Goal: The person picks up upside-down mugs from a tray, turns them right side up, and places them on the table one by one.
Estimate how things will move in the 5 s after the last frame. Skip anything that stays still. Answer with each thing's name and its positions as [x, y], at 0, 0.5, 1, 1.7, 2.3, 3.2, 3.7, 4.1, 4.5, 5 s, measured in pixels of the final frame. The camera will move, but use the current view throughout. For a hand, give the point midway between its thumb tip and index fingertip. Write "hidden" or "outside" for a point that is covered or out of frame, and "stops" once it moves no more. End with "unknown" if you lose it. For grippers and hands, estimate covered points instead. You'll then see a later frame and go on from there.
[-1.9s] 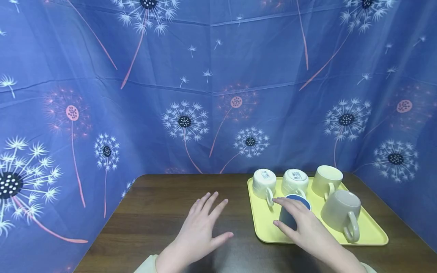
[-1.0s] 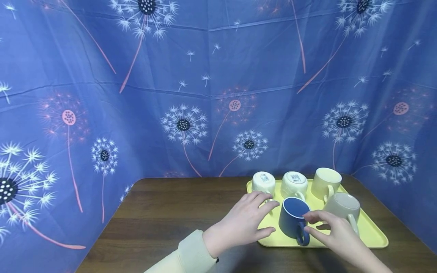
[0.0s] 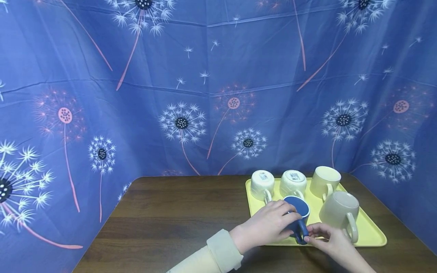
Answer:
dark blue mug: [294, 216] [294, 216] [293, 216] [294, 217] [292, 223] [287, 229] [282, 232] [277, 233] [274, 236] [272, 242]
left hand: [302, 227] [304, 231] [302, 229] [301, 219] [302, 216] [302, 223] [294, 220] [287, 221] [282, 222] [275, 226]
right hand: [312, 239] [311, 245] [308, 242] [308, 232] [307, 234] [303, 237] [299, 235] [293, 235] [290, 233] [287, 232]

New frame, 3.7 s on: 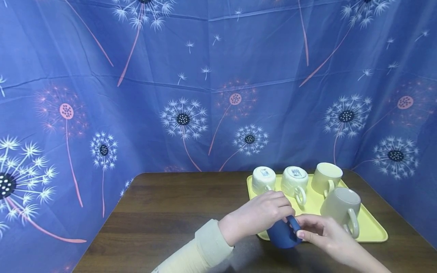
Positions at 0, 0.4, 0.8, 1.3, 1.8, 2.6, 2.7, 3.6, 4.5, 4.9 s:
dark blue mug: [283, 228] [278, 229] [275, 232] [272, 238] [267, 234] [265, 222] [266, 222] [266, 223] [269, 225] [268, 226]
left hand: [295, 217] [288, 217] [283, 218] [276, 222] [269, 219] [264, 212] [264, 212] [260, 214] [259, 220] [260, 218]
right hand: [300, 232] [294, 231] [291, 229] [288, 228] [285, 226] [281, 216] [282, 214] [279, 215] [275, 213] [272, 215]

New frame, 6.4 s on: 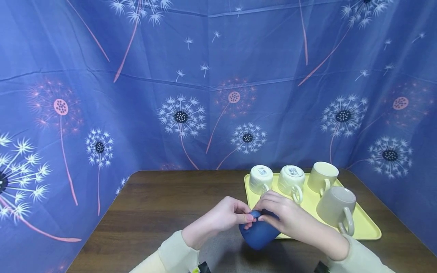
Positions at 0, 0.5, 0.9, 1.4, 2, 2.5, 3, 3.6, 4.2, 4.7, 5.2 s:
dark blue mug: [259, 230] [254, 214] [245, 201] [236, 190] [230, 182] [226, 177] stops
left hand: [259, 223] [251, 213] [241, 204] [233, 193] [228, 185] [227, 180] [227, 178] [228, 176] [233, 179] [233, 185] [236, 190]
right hand: [260, 217] [267, 206] [273, 203] [279, 202] [306, 202] [329, 200] [353, 209] [367, 221] [359, 229] stops

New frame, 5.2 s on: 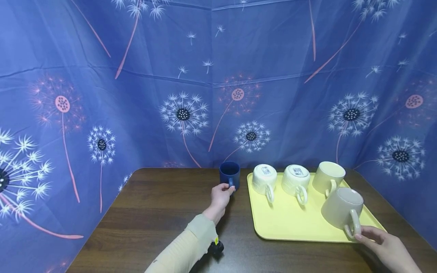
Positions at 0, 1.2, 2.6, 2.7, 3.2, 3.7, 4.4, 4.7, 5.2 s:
large gray mug: [343, 208] [342, 209] [332, 208] [330, 208] [324, 209] [311, 215] [290, 223] [281, 227] [273, 237]
left hand: [239, 189] [233, 194] [241, 197] [242, 196] [250, 197] [257, 195] [268, 200] [272, 205] [273, 215]
right hand: [364, 236] [362, 228] [356, 220] [355, 219] [348, 218] [334, 223] [314, 225] [304, 228] [294, 234]

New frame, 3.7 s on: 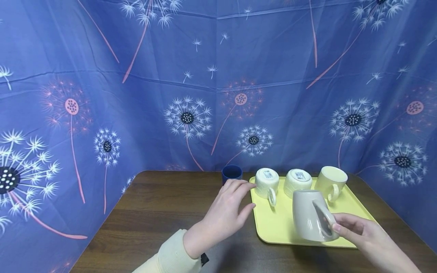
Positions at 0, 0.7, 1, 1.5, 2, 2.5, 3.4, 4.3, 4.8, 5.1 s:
large gray mug: [313, 216] [293, 223] [284, 226] [276, 236] [272, 245] [269, 250] [266, 245] [264, 234] [267, 233] [270, 232]
left hand: [260, 197] [271, 201] [275, 207] [276, 217] [276, 227] [274, 233] [269, 227] [262, 215] stops
right hand: [337, 226] [316, 228] [307, 230] [296, 235] [291, 240] [287, 243] [281, 234] [282, 224] [284, 222] [286, 220]

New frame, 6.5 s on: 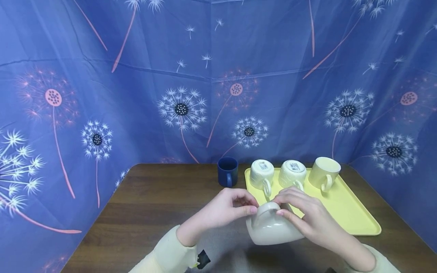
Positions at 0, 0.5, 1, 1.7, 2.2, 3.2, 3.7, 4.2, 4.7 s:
large gray mug: [273, 226] [272, 229] [270, 232] [266, 230] [263, 224] [237, 195] [221, 183] [208, 174] [201, 166]
left hand: [263, 211] [267, 214] [269, 220] [265, 223] [258, 222] [226, 200] [213, 189] [201, 179] [195, 171]
right hand: [279, 211] [275, 215] [274, 217] [268, 216] [269, 205] [283, 178] [285, 178] [283, 182] [283, 183]

